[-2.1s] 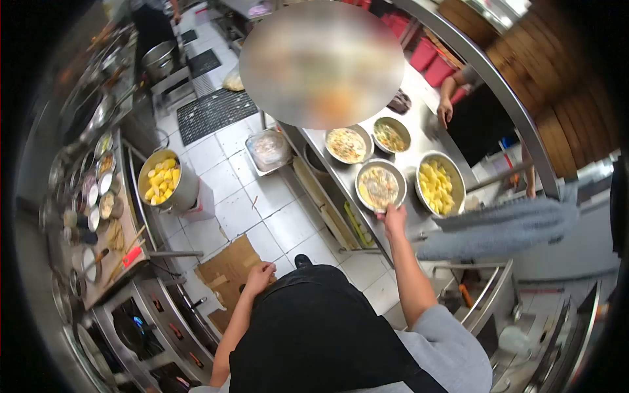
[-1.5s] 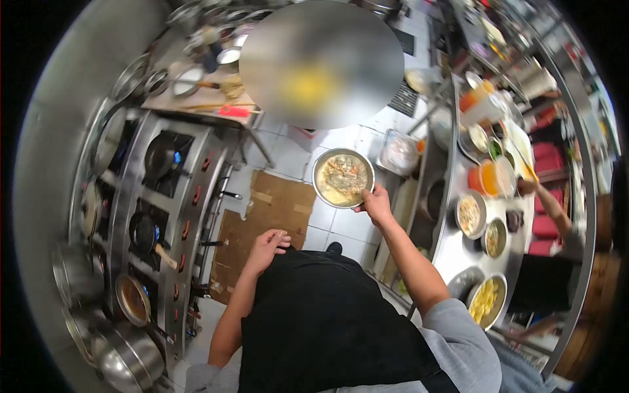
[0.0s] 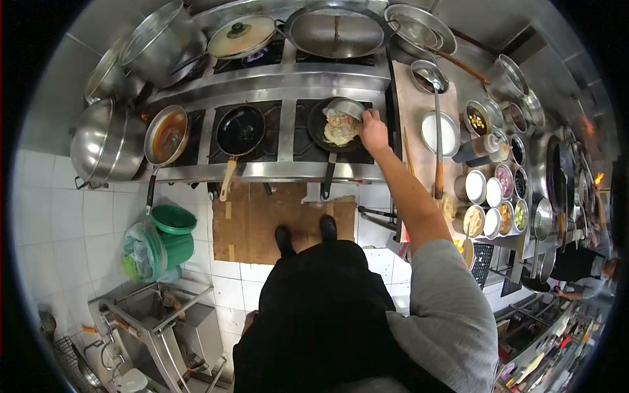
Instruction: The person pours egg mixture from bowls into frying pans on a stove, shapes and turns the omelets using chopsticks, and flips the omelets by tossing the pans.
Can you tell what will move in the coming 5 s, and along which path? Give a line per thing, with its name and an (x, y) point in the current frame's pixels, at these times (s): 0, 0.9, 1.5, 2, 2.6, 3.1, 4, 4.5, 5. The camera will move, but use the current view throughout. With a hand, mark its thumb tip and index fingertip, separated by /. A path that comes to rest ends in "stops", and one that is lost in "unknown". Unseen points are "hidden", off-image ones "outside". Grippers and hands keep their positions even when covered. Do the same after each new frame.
steel mixing bowl: (345, 111) (341, 105) (345, 112) (273, 137) (128, 334) hidden hidden hidden hidden
long wooden chopstick: (413, 184) (413, 184) (413, 184) (413, 184) (413, 184) (413, 184) (413, 184) (404, 201) (326, 144)
long wooden chopstick: (419, 176) (419, 176) (419, 176) (419, 176) (419, 176) (419, 176) (419, 176) (411, 205) (385, 210)
left hand: (259, 310)/(260, 310) (270, 310)/(268, 310) (246, 300)/(248, 301) (205, 272)/(211, 268) (151, 340)/(153, 338) (143, 345)/(145, 345) (320, 257)/(324, 246) (407, 237)/(408, 244) (288, 182)/(291, 174)
right hand: (362, 124)/(365, 118) (364, 117)/(366, 107) (368, 125)/(369, 112) (283, 162)/(281, 156) (145, 322)/(148, 319) (232, 262)/(240, 260) (410, 246)/(423, 243) (402, 267)/(400, 270) (364, 253)/(369, 242)

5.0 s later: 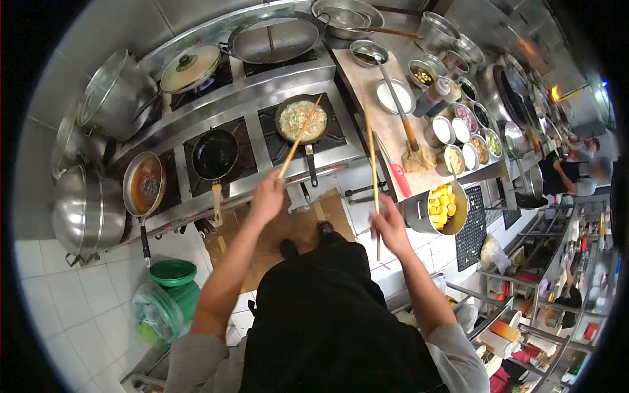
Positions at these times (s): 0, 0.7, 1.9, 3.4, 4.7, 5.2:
steel mixing bowl: hidden hidden hidden (442, 392) (400, 346) (214, 188)
long wooden chopstick: (299, 140) (273, 149) (277, 156) (289, 166) (249, 278) (215, 297)
long wooden chopstick: (374, 177) (365, 123) (369, 123) (332, 170) (256, 283) (211, 296)
left hand: (280, 179)/(279, 172) (263, 171)/(261, 161) (262, 175)/(261, 168) (306, 195)/(309, 196) (241, 304)/(239, 305) (215, 317)/(217, 321)
right hand: (373, 214)/(373, 205) (373, 124)/(373, 124) (377, 120)/(377, 120) (340, 179)/(342, 173) (403, 352)/(404, 348) (263, 182)/(263, 178)

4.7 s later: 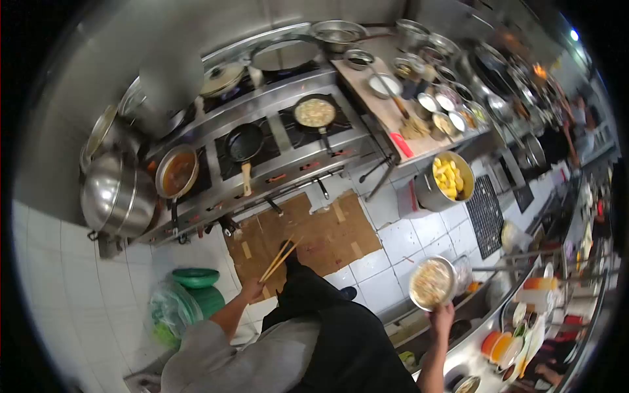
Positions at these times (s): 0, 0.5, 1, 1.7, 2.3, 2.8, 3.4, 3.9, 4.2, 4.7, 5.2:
steel mixing bowl: (432, 283) (250, 137) (221, 130) (214, 127) (203, 144) outside outside hidden hidden hidden hidden
long wooden chopstick: (274, 262) (235, 282) (225, 300) (234, 316) (249, 342) (253, 376) (245, 384) (197, 228) (221, 184) (219, 165) (213, 159)
long wooden chopstick: (281, 261) (239, 279) (228, 296) (238, 312) (249, 338) (249, 371) (241, 378) (199, 226) (274, 147) (276, 126) (283, 147)
left hand: (265, 281)/(263, 285) (238, 302)/(239, 307) (234, 319)/(237, 325) (255, 333)/(260, 336) (269, 354)/(275, 355) (278, 383)/(282, 381) outside (207, 276)/(214, 279) (211, 207)/(211, 210) (206, 187)/(207, 188) (199, 174)/(201, 172)
right hand: (438, 300)/(438, 297) (288, 143)/(287, 143) (252, 126)/(255, 123) (247, 124)/(244, 117) (231, 139)/(231, 142) outside outside (207, 261)/(208, 264) (292, 153)/(290, 151) (281, 125)/(279, 125) (289, 147)/(290, 148)

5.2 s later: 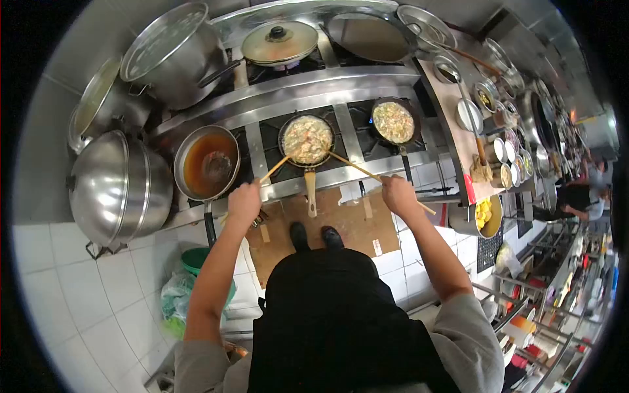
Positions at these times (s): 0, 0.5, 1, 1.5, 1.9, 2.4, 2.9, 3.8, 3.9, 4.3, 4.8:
long wooden chopstick: (275, 167) (271, 172) (256, 175) (254, 161) (252, 157) (254, 171) (266, 170) (257, 168) (259, 169) (276, 172) (273, 170)
long wooden chopstick: (378, 179) (370, 191) (369, 177) (357, 171) (354, 162) (364, 186) (382, 178) (374, 175) (366, 179) (339, 181) (277, 172)
left hand: (255, 188)/(256, 183) (243, 194)/(244, 190) (230, 191)/(230, 190) (235, 175)/(234, 175) (234, 173)/(232, 173) (227, 186)/(228, 186) (250, 179)/(250, 177) (236, 185)/(235, 185) (238, 186)/(237, 186) (263, 212)/(263, 220) (289, 197)/(287, 199)
right hand: (388, 184)/(386, 183) (377, 196)/(376, 193) (378, 183)/(376, 181) (366, 180)/(365, 177) (362, 173)/(361, 169) (369, 189)/(367, 188) (382, 181)/(383, 182) (376, 181)/(374, 179) (370, 186)/(369, 183) (352, 209)/(351, 202) (324, 203)/(323, 197)

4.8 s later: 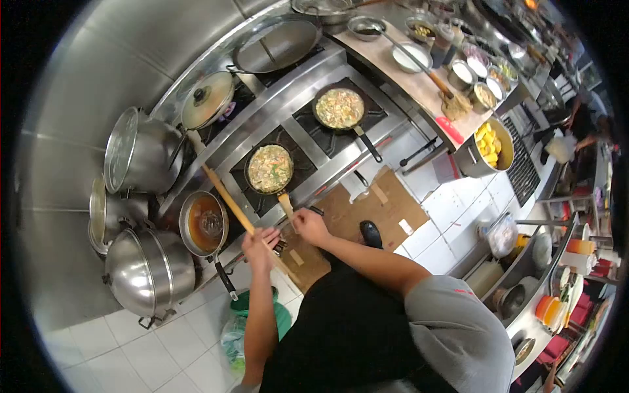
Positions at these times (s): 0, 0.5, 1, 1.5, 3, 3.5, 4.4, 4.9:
long wooden chopstick: (236, 212) (260, 254) (259, 254) (261, 260) (323, 311) (357, 290) (363, 291) (366, 298)
long wooden chopstick: (241, 212) (265, 256) (265, 258) (267, 263) (325, 310) (359, 289) (365, 288) (369, 295)
left hand: (259, 229)/(260, 230) (278, 272)/(281, 274) (281, 276)/(283, 278) (279, 278)/(282, 282) (334, 324)/(334, 329) (364, 290)/(368, 290) (375, 295)/(377, 297) (381, 305)/(385, 307)
right hand: (294, 219)/(294, 214) (299, 205)/(300, 207) (306, 191)/(305, 195) (320, 188)/(321, 192) (365, 144)/(363, 148) (379, 137)/(379, 139) (380, 137)/(381, 135) (378, 132)/(381, 138)

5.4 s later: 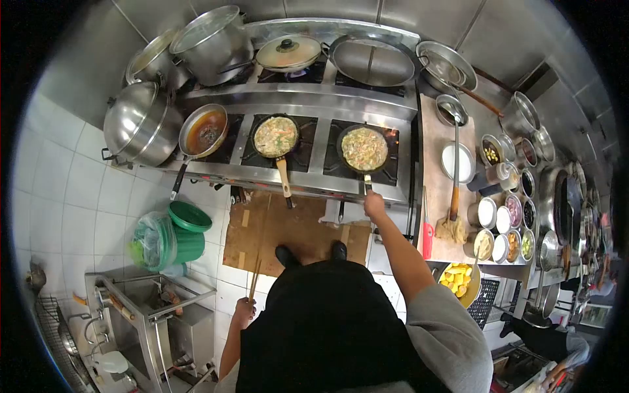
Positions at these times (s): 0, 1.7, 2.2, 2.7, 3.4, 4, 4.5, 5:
long wooden chopstick: (252, 283) (258, 278) (260, 283) (255, 277) (255, 281) (251, 280) (256, 275) (266, 271)
long wooden chopstick: (255, 283) (262, 278) (263, 284) (258, 278) (258, 282) (255, 280) (259, 276) (269, 271)
left hand: (254, 300)/(254, 302) (261, 294)/(260, 298) (260, 304)/(258, 309) (256, 298)/(255, 303) (254, 301)/(254, 305) (253, 299)/(254, 303) (256, 296)/(254, 300) (264, 290)/(261, 293)
right hand: (367, 191)/(365, 198) (387, 198)/(379, 203) (374, 193)/(376, 198) (372, 192)/(371, 200) (373, 192)/(371, 200) (371, 192)/(371, 197) (379, 189)/(371, 198) (382, 230)/(374, 237)

